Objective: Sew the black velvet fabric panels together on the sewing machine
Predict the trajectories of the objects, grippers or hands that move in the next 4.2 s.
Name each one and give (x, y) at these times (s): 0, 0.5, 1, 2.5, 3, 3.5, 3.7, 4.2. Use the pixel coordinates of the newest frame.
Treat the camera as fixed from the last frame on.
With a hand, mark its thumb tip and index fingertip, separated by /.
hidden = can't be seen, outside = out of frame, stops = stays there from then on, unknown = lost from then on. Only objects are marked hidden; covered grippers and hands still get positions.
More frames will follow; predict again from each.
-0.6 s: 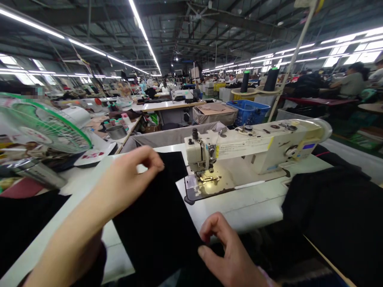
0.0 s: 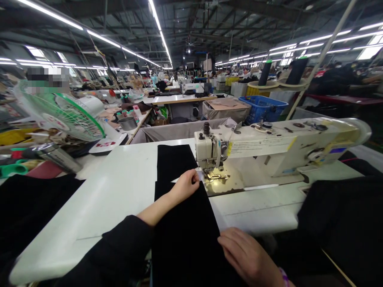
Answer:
black velvet panel: (184, 231) (189, 213) (184, 198) (179, 164) (167, 167) stops
black velvet panel: hidden hidden hidden hidden hidden outside outside (333, 252)
left hand: (196, 182)/(196, 182) (203, 176)/(202, 173) (208, 223)/(216, 222) (194, 178)/(192, 166) (195, 179)/(194, 170) unknown
right hand: (230, 246)/(216, 242) (225, 236)/(214, 238) (222, 229)/(212, 228) (310, 212)/(312, 206) (341, 240)/(344, 240) outside (354, 219)/(350, 220) outside/(343, 199)

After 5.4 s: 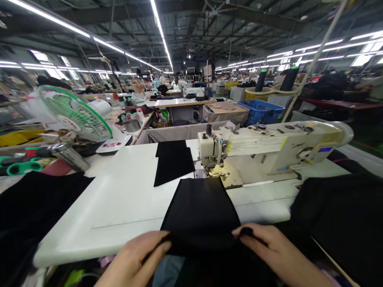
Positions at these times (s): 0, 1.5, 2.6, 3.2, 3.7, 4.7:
black velvet panel: (200, 217) (202, 213) (203, 212) (196, 210) (190, 217) (193, 204)
left hand: (170, 232)/(173, 239) (172, 186)/(172, 186) (172, 189)/(160, 192) (165, 184)/(150, 191) (202, 178)/(202, 176) (203, 171)/(204, 167)
right hand: (241, 237)/(237, 245) (235, 191)/(235, 187) (235, 184)/(235, 184) (232, 188)/(235, 187) (225, 236)/(217, 238) (224, 222)/(216, 224)

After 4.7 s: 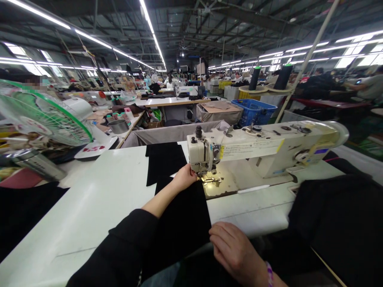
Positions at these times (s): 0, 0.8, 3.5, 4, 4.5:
black velvet panel: (183, 219) (176, 188) (167, 170) stops
black velvet panel: hidden hidden (258, 216) (193, 157) (190, 243)
left hand: (196, 177)/(196, 174) (197, 211)/(205, 207) (213, 180)/(214, 184) unknown
right hand: (219, 241)/(209, 244) (210, 207)/(205, 209) (275, 239)/(265, 211) (288, 177)/(282, 184) (234, 268)/(223, 262)

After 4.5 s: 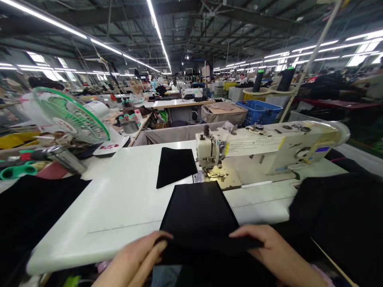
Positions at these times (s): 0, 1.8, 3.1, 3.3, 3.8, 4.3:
black velvet panel: (199, 223) (203, 221) (198, 218) (183, 209) (188, 222) (190, 211)
right hand: (237, 244)/(227, 238) (239, 198)/(238, 193) (233, 189)/(237, 191) (224, 205)/(228, 204) (225, 240)/(216, 242) (224, 227)/(216, 229)

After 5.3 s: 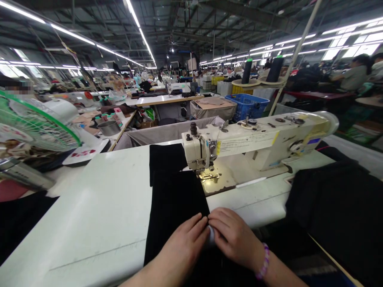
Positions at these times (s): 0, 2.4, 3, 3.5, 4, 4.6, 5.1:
black velvet panel: (177, 203) (157, 167) (160, 171) stops
black velvet panel: hidden hidden (233, 228) (209, 229) (195, 229) (194, 212) (195, 235)
left hand: (199, 242)/(212, 231) (192, 183)/(189, 179) (197, 176)/(183, 186) unknown

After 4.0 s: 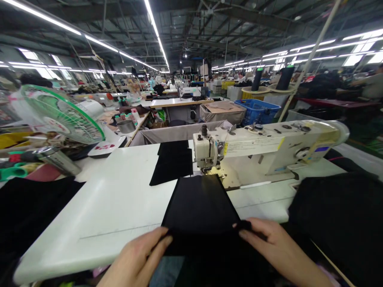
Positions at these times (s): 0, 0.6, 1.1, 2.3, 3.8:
black velvet panel: (200, 217) (200, 205) (201, 221) (199, 220) (186, 218)
left hand: (168, 241)/(174, 238) (175, 189)/(179, 188) (171, 193)/(176, 195) (167, 192)/(159, 193) (200, 177)/(198, 175)
right hand: (236, 230)/(236, 239) (216, 185)/(218, 185) (234, 198)/(235, 193) (234, 192)/(234, 190) (224, 232)/(216, 235)

